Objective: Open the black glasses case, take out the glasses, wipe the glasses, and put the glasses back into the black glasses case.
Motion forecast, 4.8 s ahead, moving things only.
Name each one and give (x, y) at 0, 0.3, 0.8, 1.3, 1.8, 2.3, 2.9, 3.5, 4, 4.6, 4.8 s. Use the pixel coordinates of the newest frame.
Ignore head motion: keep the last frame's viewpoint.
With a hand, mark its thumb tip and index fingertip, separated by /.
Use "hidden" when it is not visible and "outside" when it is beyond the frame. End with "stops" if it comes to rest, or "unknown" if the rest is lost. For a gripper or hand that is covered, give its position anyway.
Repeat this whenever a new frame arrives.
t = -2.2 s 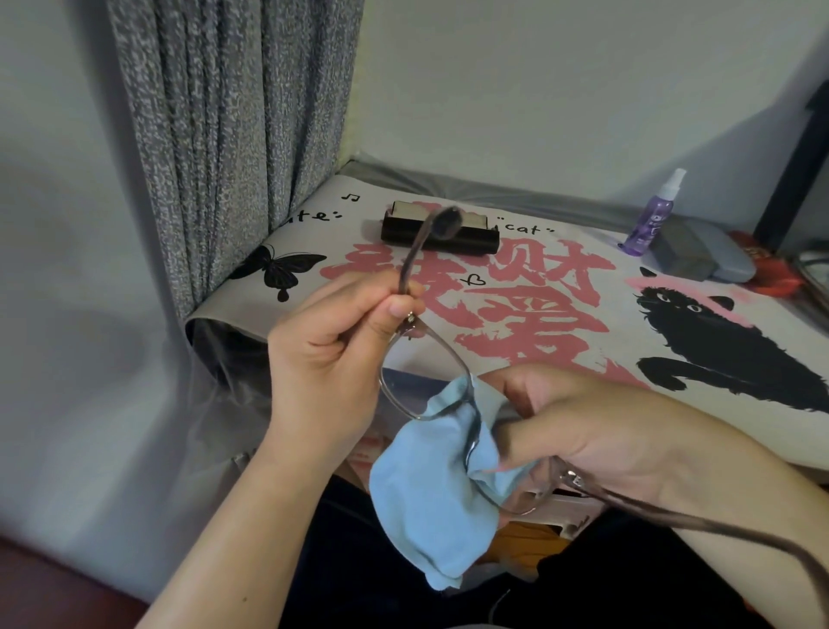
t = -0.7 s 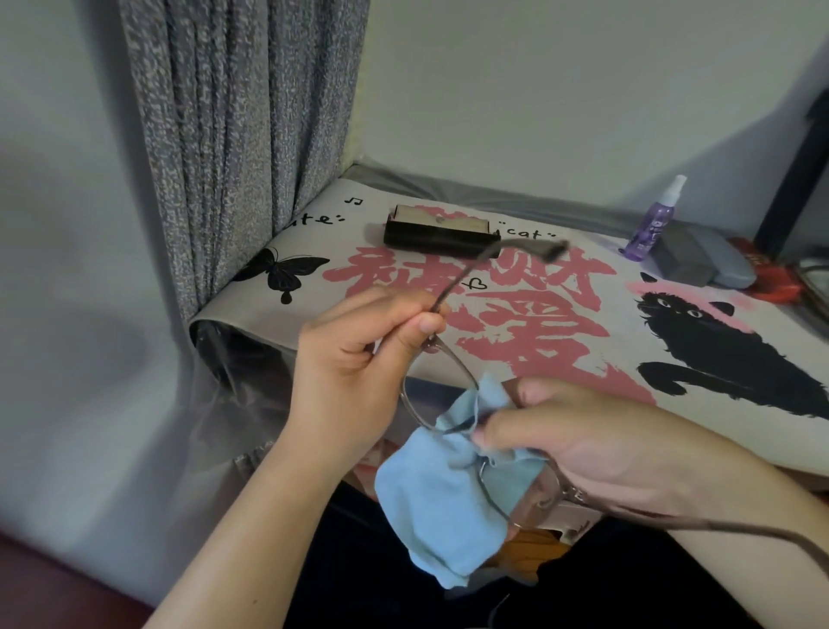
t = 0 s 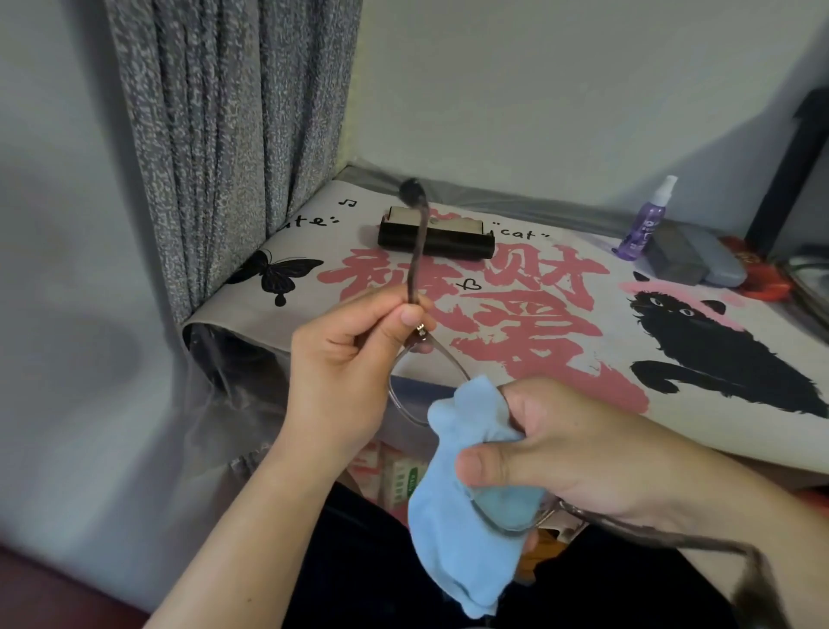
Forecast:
thin-framed glasses: (453, 396) (460, 407) (479, 449) (515, 487) (503, 468) (507, 498) (481, 504) (499, 501) (512, 464) (499, 500) (508, 471)
light blue cleaning cloth: (466, 499) (454, 489) (440, 487) (429, 486) (429, 441) (420, 475) (419, 454) (426, 474) (459, 414) (429, 461) (453, 419)
left hand: (415, 304)/(436, 303) (405, 305)/(421, 305) (433, 322)/(449, 327) (471, 343)/(481, 351) (457, 335)/(474, 342) (478, 351)/(492, 353) (451, 327)/(461, 338) (477, 348)/(489, 346) (465, 351)/(479, 341) (473, 355)/(489, 351) (462, 340)/(479, 336)
right hand: (453, 466)/(465, 476) (486, 461)/(455, 471) (471, 428)/(442, 450) (424, 465)/(411, 433) (468, 437)/(421, 386) (438, 480)/(409, 437) (458, 476)/(412, 345) (455, 481)/(409, 431) (452, 399)/(448, 354) (446, 479)/(409, 415) (433, 412)/(429, 350)

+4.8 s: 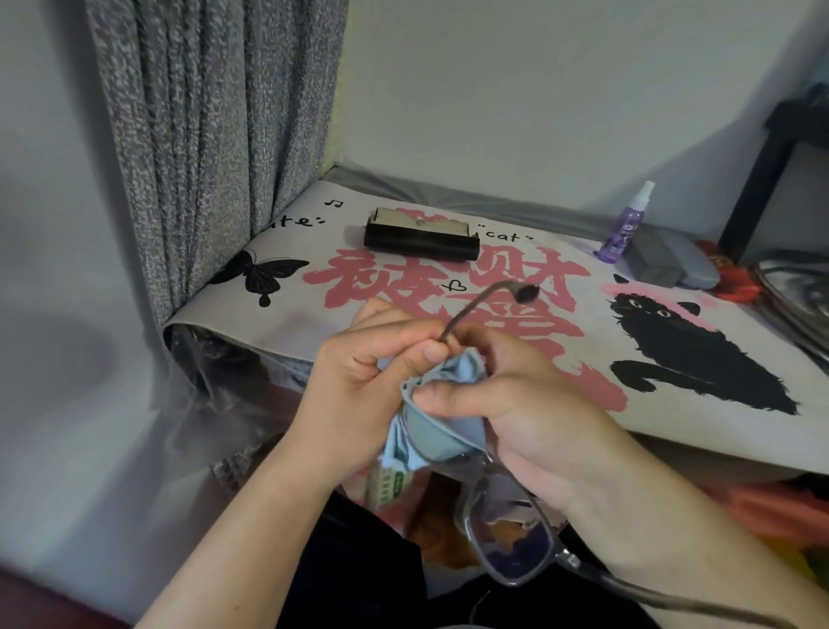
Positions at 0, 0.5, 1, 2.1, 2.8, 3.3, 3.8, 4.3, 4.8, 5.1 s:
thin-framed glasses: (490, 467) (465, 401) (435, 363) (449, 270) (456, 288) stops
light blue cleaning cloth: (438, 418) (618, 311) (613, 338) (612, 331) (644, 309) (566, 357) (555, 341) (613, 294) (618, 255) (626, 258)
left hand: (446, 339)/(462, 336) (409, 319)/(420, 317) (370, 310)/(381, 303) (432, 277)/(476, 273) (638, 270)/(630, 277) (612, 223)/(600, 256) (500, 267)/(525, 289) (538, 228)/(565, 213) (566, 199)/(566, 182) (563, 193)/(561, 198)
right hand: (418, 411)/(414, 350) (619, 298)/(625, 269) (625, 310)/(602, 301) (617, 327)/(615, 332) (697, 242)/(661, 263) (630, 303)/(572, 305) (630, 333)/(610, 291) (678, 257)/(671, 258) (718, 230)/(703, 226) (725, 224)/(721, 243)

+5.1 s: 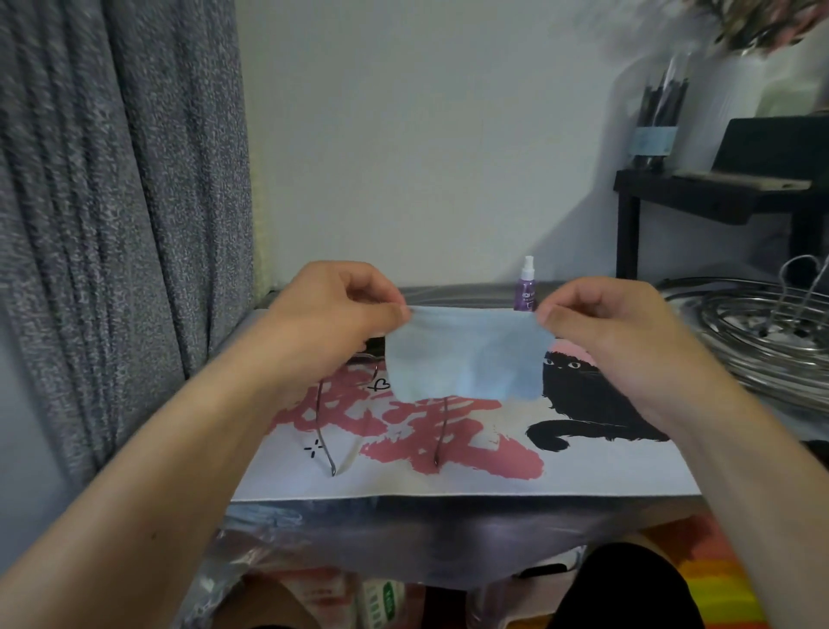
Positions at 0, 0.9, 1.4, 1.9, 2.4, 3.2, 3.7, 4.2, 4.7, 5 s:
thin-framed glasses: (444, 415) (444, 415) (444, 415) (444, 415) (444, 415) (444, 415) (377, 328) (374, 329) (380, 338) (375, 341)
light blue cleaning cloth: (466, 353) (454, 351) (433, 350) (366, 296) hidden hidden hidden hidden hidden hidden
left hand: (405, 311)/(401, 318) (404, 366)/(411, 312) (371, 350)/(384, 309) (308, 293)/(335, 295) (315, 337)/(324, 343) (311, 353)/(339, 341) (329, 377)/(352, 366) (345, 377)/(348, 358) (357, 388)/(357, 364) (352, 394)/(360, 360)
right hand: (537, 308)/(535, 325) (514, 371)/(508, 292) (494, 333)/(490, 335) (411, 286)/(398, 293) (382, 334)/(380, 340) (416, 314)/(401, 317) (452, 378)/(436, 366) (435, 388)/(425, 375) (429, 380)/(409, 348) (415, 388)/(399, 362)

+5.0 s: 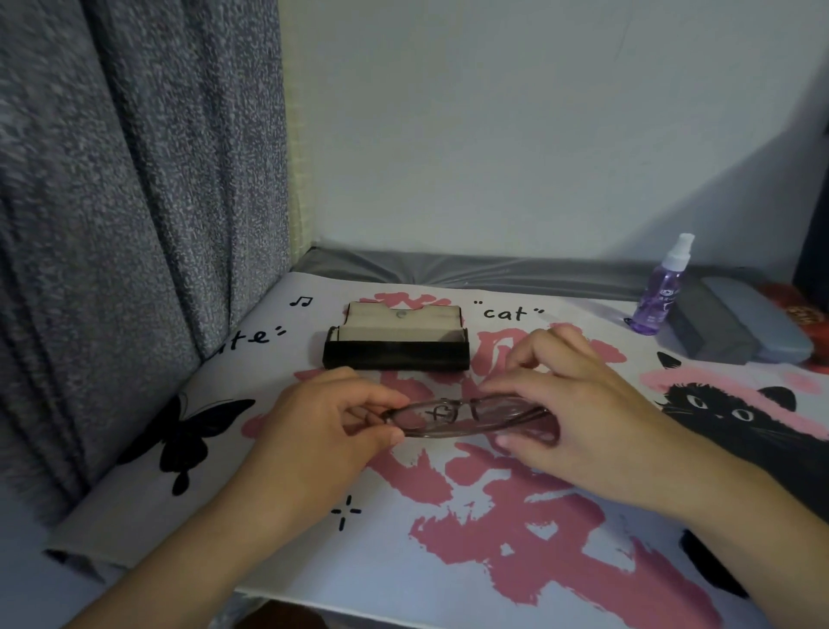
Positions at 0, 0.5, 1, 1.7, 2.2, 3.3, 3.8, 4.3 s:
thin-framed glasses: (460, 415) (464, 414) (503, 304) (408, 335) (394, 348) hidden hidden hidden
black glasses case: (396, 340) (396, 340) (396, 340) (396, 340) (390, 349) (387, 349) (436, 337) (615, 282)
purple spray bottle: (661, 289) (661, 289) (661, 289) (661, 289) (661, 289) (661, 289) (665, 274) (742, 252)
left hand: (403, 436)/(420, 396) (434, 437)/(445, 410) (456, 369)/(468, 371) (304, 315)/(317, 295) (330, 319)/(345, 311) (334, 295)/(352, 286) (429, 367)/(413, 311) (613, 323)/(585, 271)
right hand: (499, 444)/(475, 394) (490, 426)/(475, 383) (492, 308)/(482, 328) (401, 327)/(397, 325) (395, 339)/(394, 350) (435, 340)/(417, 339) (634, 305)/(633, 291) (731, 239)/(734, 240)

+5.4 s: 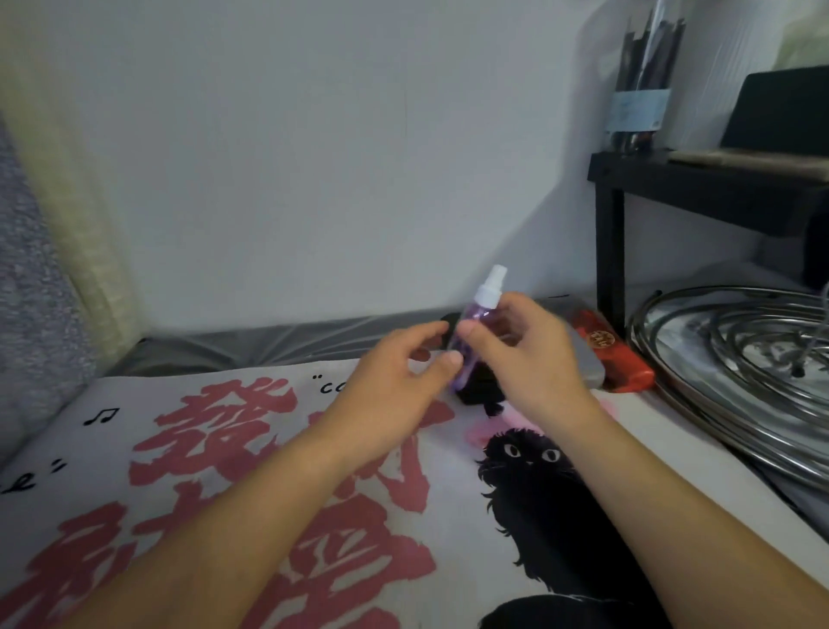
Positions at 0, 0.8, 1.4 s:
purple spray bottle: (474, 328) (235, 392) (249, 412)
left hand: (455, 353)/(460, 317) (322, 399)/(321, 365) (335, 416)/(348, 377)
right hand: (462, 325)/(468, 317) (374, 360)/(373, 350) (342, 367)/(338, 355)

